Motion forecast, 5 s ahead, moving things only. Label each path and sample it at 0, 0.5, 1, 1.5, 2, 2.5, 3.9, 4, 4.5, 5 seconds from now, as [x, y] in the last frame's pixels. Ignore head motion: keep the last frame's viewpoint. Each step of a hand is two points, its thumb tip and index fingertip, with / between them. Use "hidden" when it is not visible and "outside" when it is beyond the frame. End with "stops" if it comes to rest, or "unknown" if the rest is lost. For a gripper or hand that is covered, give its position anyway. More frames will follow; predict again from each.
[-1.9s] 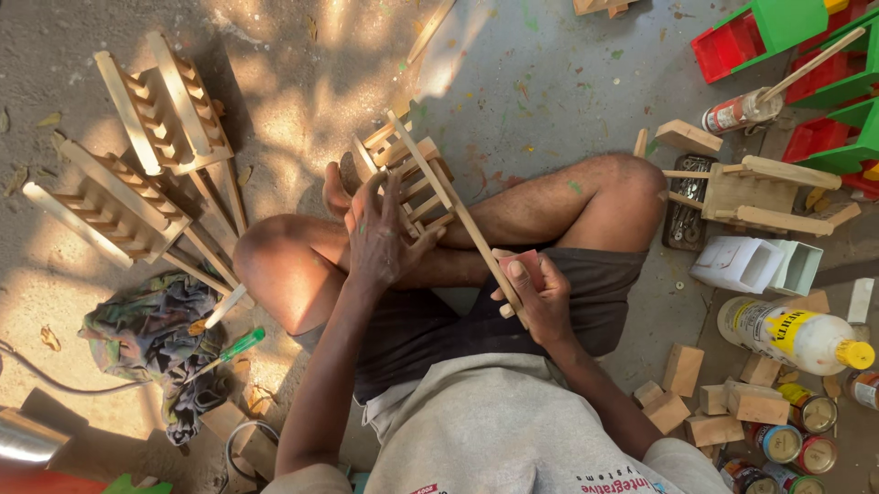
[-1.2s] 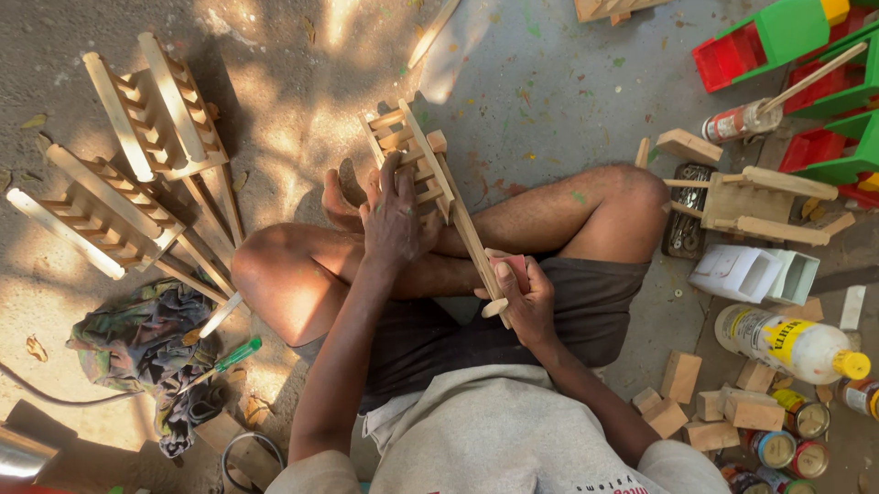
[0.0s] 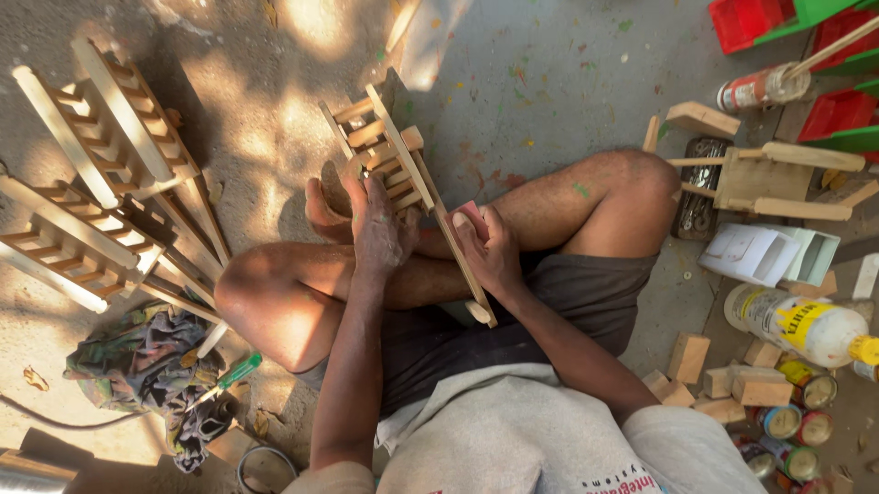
reddish sandpaper piece: [468, 220] [463, 215] [453, 195] [448, 189] [448, 188] [458, 210] [481, 266] [480, 272] [490, 306] [479, 319]
left hand: [413, 208]/[381, 171] [414, 211]/[378, 172] [413, 210]/[377, 172] [412, 212]/[376, 172] [410, 212]/[377, 176] [411, 208]/[369, 167] [404, 214]/[366, 174] [398, 215]/[363, 174] [405, 212]/[368, 180] [380, 195]/[359, 177]
right hand: [457, 214]/[467, 222] [445, 214]/[460, 222] [441, 203]/[457, 208] [432, 193]/[448, 195] [430, 185]/[447, 189] [439, 206]/[458, 208] [464, 285]/[498, 283] [467, 285]/[494, 285] [468, 305]/[483, 307] [467, 321]/[480, 321]

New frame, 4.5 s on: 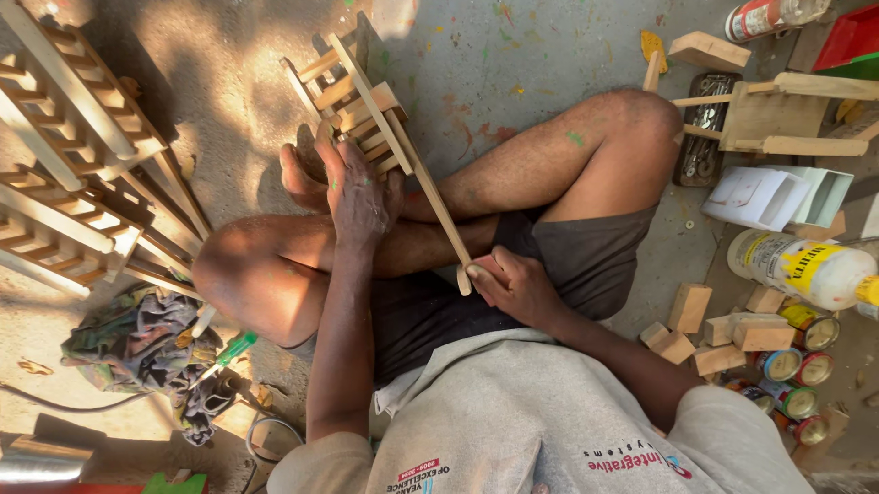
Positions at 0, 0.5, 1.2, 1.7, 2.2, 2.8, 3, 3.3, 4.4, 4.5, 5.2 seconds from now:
unpainted wooden toy cart: [376, 123] [374, 129] [372, 132] [369, 131] [369, 134] [366, 137] [368, 139] [367, 139] [366, 130] [363, 132] [368, 137]
reddish sandpaper piece: [489, 266] [479, 280] [475, 275] [470, 285] [453, 264] [412, 194] [428, 223] [410, 197] [377, 140] [379, 146] [431, 220]
left hand: [396, 174]/[355, 142] [370, 158]/[346, 141] [382, 173]/[346, 149] [360, 172]/[337, 160] [357, 162]/[326, 141] [352, 168]/[327, 154] [354, 170]/[332, 161] [361, 173]/[334, 164] [356, 168]/[331, 153] [348, 172]/[323, 153] [358, 175]/[336, 162]
right hand: [467, 267]/[482, 267] [467, 282]/[480, 282] [471, 292]/[465, 266] [462, 297]/[454, 265] [447, 277]/[445, 246] [416, 219]/[409, 184] [424, 236]/[417, 199] [416, 213]/[404, 181] [396, 176]/[382, 136] [394, 179]/[378, 140] [431, 237]/[420, 202]

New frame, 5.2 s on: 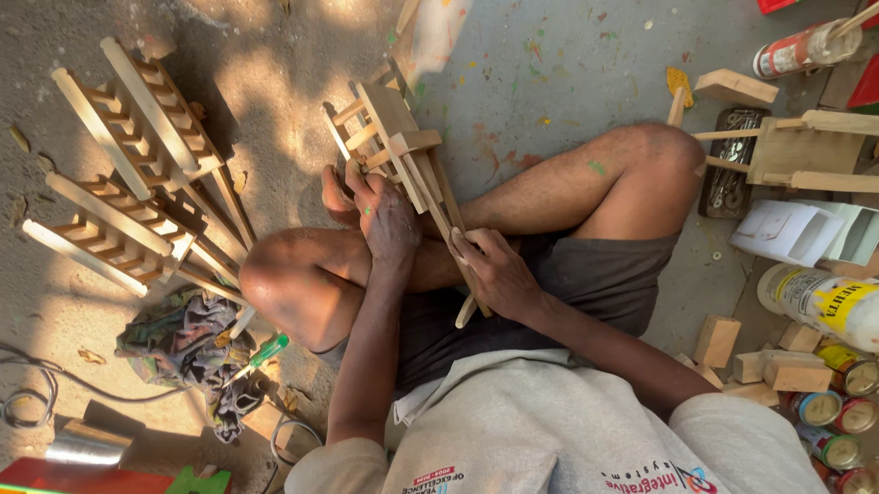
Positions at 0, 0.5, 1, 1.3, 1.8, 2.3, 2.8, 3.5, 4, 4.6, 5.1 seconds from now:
unpainted wooden toy cart: [405, 162] [407, 160] [406, 157] [404, 155] [407, 160] [405, 159] [405, 157] [402, 157] [403, 159] [401, 141] [417, 137]
reddish sandpaper piece: [460, 242] [467, 248] [462, 224] [438, 152] [451, 188] [480, 257] [450, 238] [493, 250] [490, 290] [494, 272] [489, 232]
left hand: [394, 196]/[374, 184] [386, 185]/[367, 172] [399, 194]/[376, 177] [401, 196]/[379, 181] [398, 188]/[371, 172] [387, 180]/[364, 158] [393, 190]/[374, 176] [385, 185]/[364, 165] [377, 180]/[353, 159] [400, 181]/[380, 165] [426, 157]/[400, 124]
right hand: [459, 258]/[450, 224] [467, 253]/[459, 233] [453, 222]/[446, 217] [433, 155]/[429, 150] [444, 194]/[432, 187] [470, 252]/[461, 243] [456, 264]/[449, 231] [503, 266]/[495, 244] [503, 309]/[489, 288] [506, 268]/[492, 263] [500, 218]/[482, 215]

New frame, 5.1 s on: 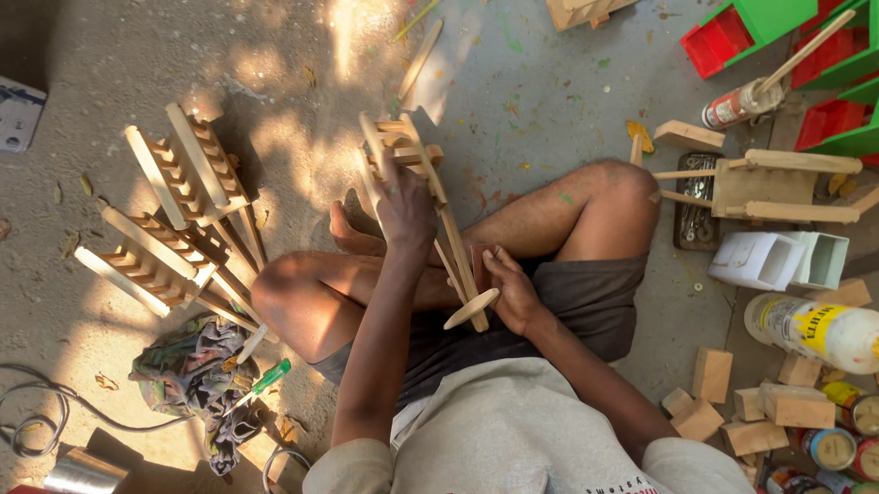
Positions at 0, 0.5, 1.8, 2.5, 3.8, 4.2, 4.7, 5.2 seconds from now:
unpainted wooden toy cart: [418, 185] [439, 185] [447, 209] [440, 235] [409, 214] [396, 211] [396, 216] [393, 219]
reddish sandpaper piece: [481, 265] [490, 269] [500, 256] [486, 263] [460, 224] [434, 244] [405, 252] [406, 247]
left hand: [425, 202]/[404, 175] [465, 220]/[449, 189] [437, 257]/[431, 246] [434, 316]/[416, 285] [430, 289]/[395, 250] [428, 297]/[392, 256] stops
right hand: [489, 252]/[474, 251] [493, 256]/[479, 252] [507, 245]/[493, 239] [500, 250]/[484, 251] [459, 210]/[448, 210] [433, 235]/[438, 225] [400, 243]/[398, 229] [398, 243]/[390, 225]

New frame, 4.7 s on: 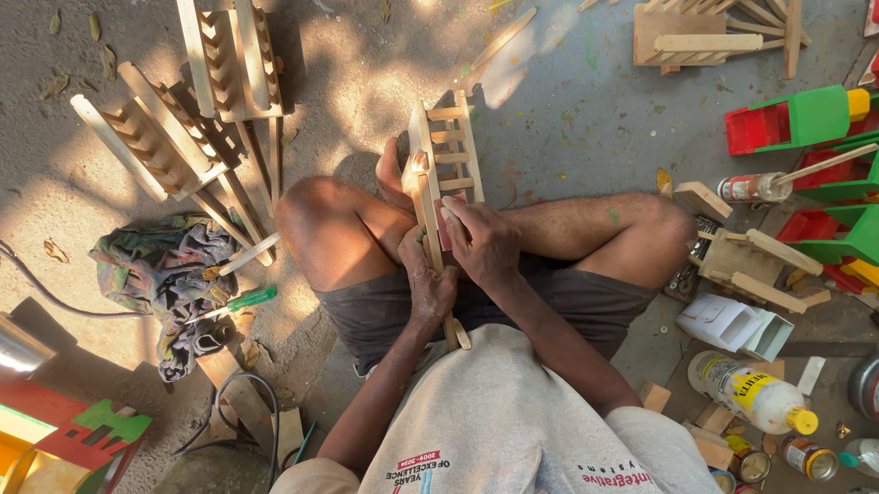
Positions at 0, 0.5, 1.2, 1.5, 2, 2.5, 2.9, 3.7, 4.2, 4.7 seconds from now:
reddish sandpaper piece: [448, 222] [449, 217] [443, 234] [443, 205] [436, 188] [436, 164] [432, 151] [436, 133] [427, 100] [434, 130]
right hand: [446, 212]/[449, 198] [443, 212]/[442, 192] [436, 216]/[433, 198] [437, 205]/[436, 188] [428, 186]/[432, 167] [432, 160]/[432, 157] [432, 158]/[424, 145] [438, 139]/[426, 120] [431, 106]/[420, 99] [438, 136]/[424, 122]

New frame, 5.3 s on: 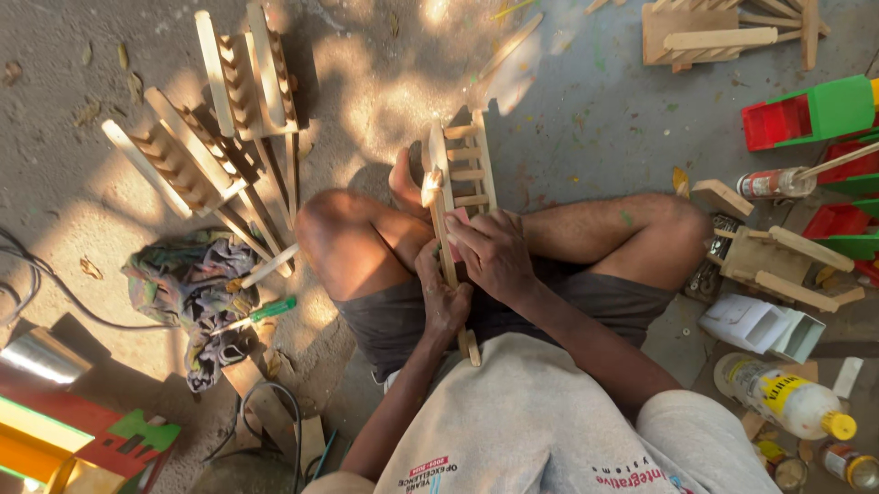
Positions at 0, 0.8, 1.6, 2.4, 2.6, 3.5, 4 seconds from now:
reddish sandpaper piece: [457, 231] [461, 235] [461, 196] [451, 180] [444, 160] [446, 133] [469, 87]
right hand: [458, 230]/[445, 208] [456, 236]/[447, 217] [456, 198]/[458, 183] [449, 190]/[443, 166] [441, 179]/[436, 159] [443, 144]/[433, 126] [467, 80]/[460, 71]

